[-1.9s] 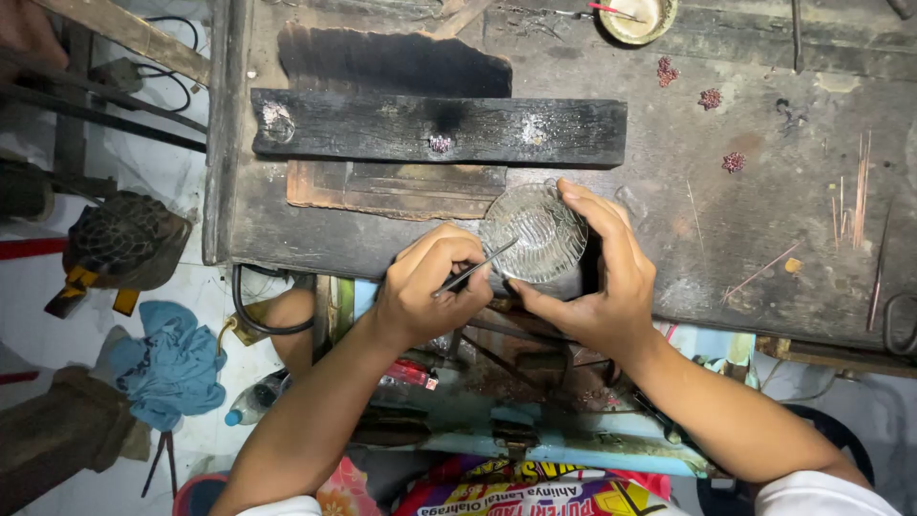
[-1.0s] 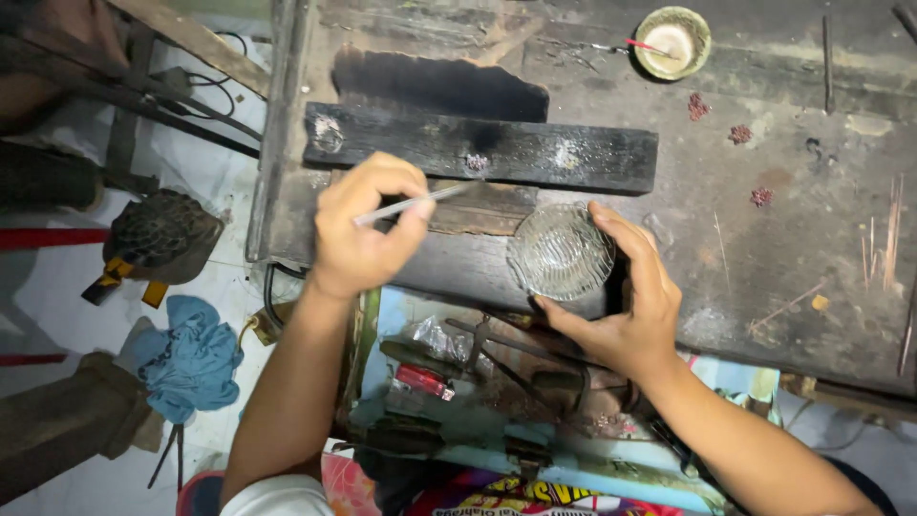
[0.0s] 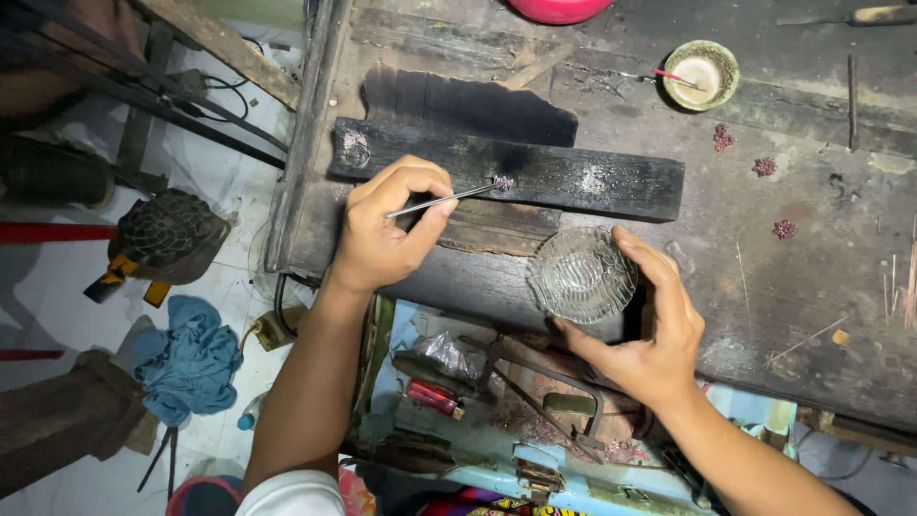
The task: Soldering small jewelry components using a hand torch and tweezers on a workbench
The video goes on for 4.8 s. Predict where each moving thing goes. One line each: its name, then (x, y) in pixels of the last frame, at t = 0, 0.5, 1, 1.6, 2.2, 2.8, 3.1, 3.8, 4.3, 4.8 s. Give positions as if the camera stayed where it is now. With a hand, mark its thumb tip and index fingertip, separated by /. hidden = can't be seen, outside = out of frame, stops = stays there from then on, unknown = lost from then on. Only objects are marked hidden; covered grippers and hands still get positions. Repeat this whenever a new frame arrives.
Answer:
metal tweezers: (438, 201) (439, 200) (440, 200) (435, 207) (504, 283) (499, 290) stops
round ribbed glass dish: (582, 275) (582, 274) (582, 273) (583, 272) (673, 280) (709, 280) stops
light blue wooden drawer: (559, 413) (559, 413) (559, 413) (559, 413) (559, 413) (553, 422) (555, 402) (547, 364) (550, 364) (560, 364)
gas hand torch with hose: hidden hidden hidden hidden hidden hidden hidden (211, 165) (231, 171) (247, 395)
left hand: (450, 196)/(446, 199) (450, 195)/(445, 198) (450, 195)/(445, 197) (454, 209)/(446, 211) (517, 364)/(506, 342) outside/(519, 513) (535, 502)/(519, 479) (218, 154)/(214, 155) (219, 168)/(230, 154) (342, 444)/(341, 426)
right hand: (558, 315)/(622, 250) (559, 315)/(623, 250) (560, 315)/(624, 250) (562, 316)/(629, 248) (645, 331)/(753, 250) (673, 423)/(716, 392) (637, 430)/(665, 412) (505, 424)/(512, 409) (504, 429)/(511, 411) (394, 498)/(388, 439)

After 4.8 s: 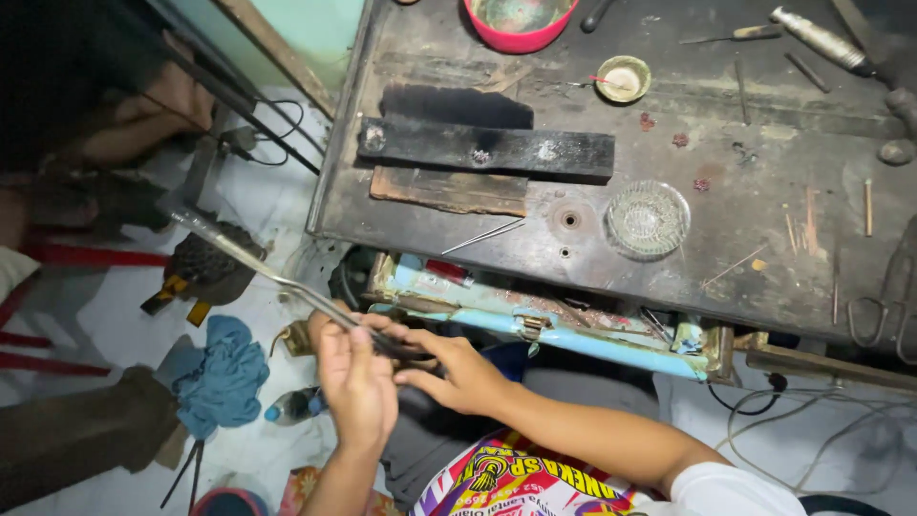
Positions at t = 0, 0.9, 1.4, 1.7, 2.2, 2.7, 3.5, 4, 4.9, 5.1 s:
metal tweezers: (483, 236) (483, 236) (483, 236) (483, 236) (483, 236) (483, 236) (557, 201) (547, 169) (528, 180) (527, 180)
gas hand torch with hose: (294, 287) (552, 268) (538, 282) (521, 285) (482, 273) (436, 264) (450, 253) (452, 249) (445, 249) (445, 249)
red lighter: (447, 271) (451, 282) (466, 263) (508, 233) (435, 281) stops
left hand: (360, 331)/(359, 321) (454, 289)/(453, 275) (453, 226)/(473, 266) (489, 211)/(508, 237) (439, 307)/(420, 277) (434, 306)/(421, 283) (446, 300)/(441, 290) (445, 297)/(440, 288) stops
right hand: (398, 381)/(395, 340) (534, 340)/(514, 318) (527, 363)/(548, 313) (511, 366)/(537, 313) (473, 346)/(499, 288) (464, 286)/(457, 242) (550, 237)/(556, 215) (551, 178)/(557, 179) (533, 188)/(536, 184) (532, 188)/(535, 184)

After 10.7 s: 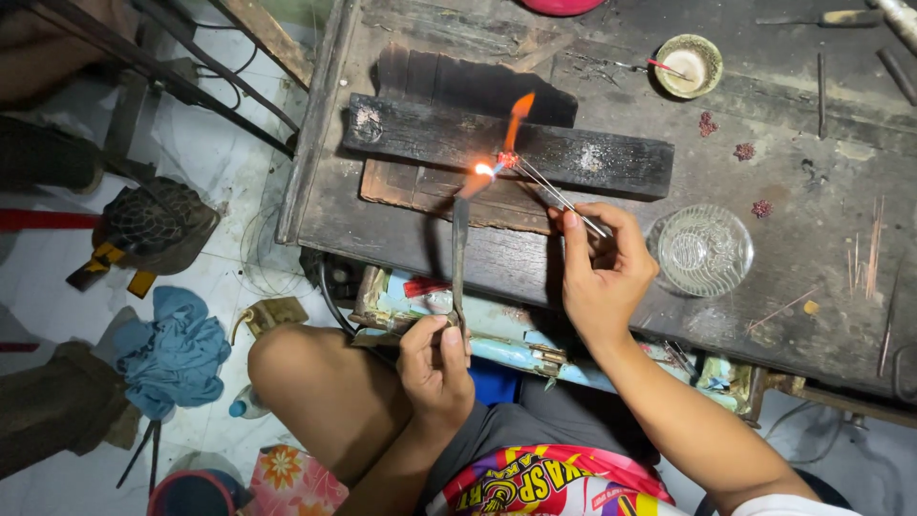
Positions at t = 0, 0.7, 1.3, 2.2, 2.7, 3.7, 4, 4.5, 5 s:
metal tweezers: (562, 199) (562, 198) (567, 199) (573, 201) (562, 194) (449, 356) (389, 323) (452, 168) (450, 147)
light blue wooden drawer: (550, 335) (550, 335) (550, 335) (550, 335) (550, 335) (550, 335) (554, 344) (557, 379) (560, 387)
gas hand torch with hose: (458, 280) (459, 277) (462, 277) (211, 268) (246, 95) hidden hidden hidden hidden
left hand: (452, 337)/(445, 321) (451, 335)/(445, 318) (454, 329)/(449, 318) (216, 277)/(214, 283) (278, 86)/(278, 77) (473, 369)/(491, 363) (398, 345)/(386, 324) (406, 169)/(433, 156) (427, 146)/(449, 137)
right hand: (573, 215)/(577, 210) (576, 215)/(581, 210) (582, 216)/(584, 211) (577, 224)/(587, 242) (560, 233)/(576, 264) (473, 402)/(495, 403) (537, 414)/(545, 361) (531, 454)/(538, 437) (533, 493)/(516, 436)

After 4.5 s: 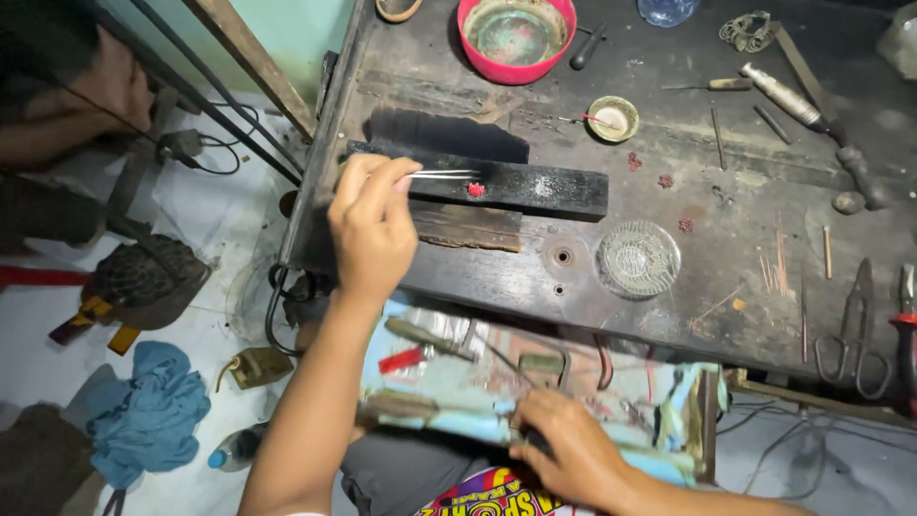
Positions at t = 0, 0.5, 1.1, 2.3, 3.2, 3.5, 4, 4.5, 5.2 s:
left hand: (397, 176)/(417, 167) (412, 167)/(429, 160) (419, 171)/(436, 165) (410, 170)/(430, 167) (401, 164)/(415, 157) (391, 176)/(411, 165) (411, 170)/(424, 173) stops
right hand: (514, 449)/(519, 431) (517, 486)/(500, 437) (509, 445)/(495, 415) (508, 440)/(498, 409) (506, 440)/(497, 407) (511, 439)/(499, 407) (510, 440)/(493, 408) stops

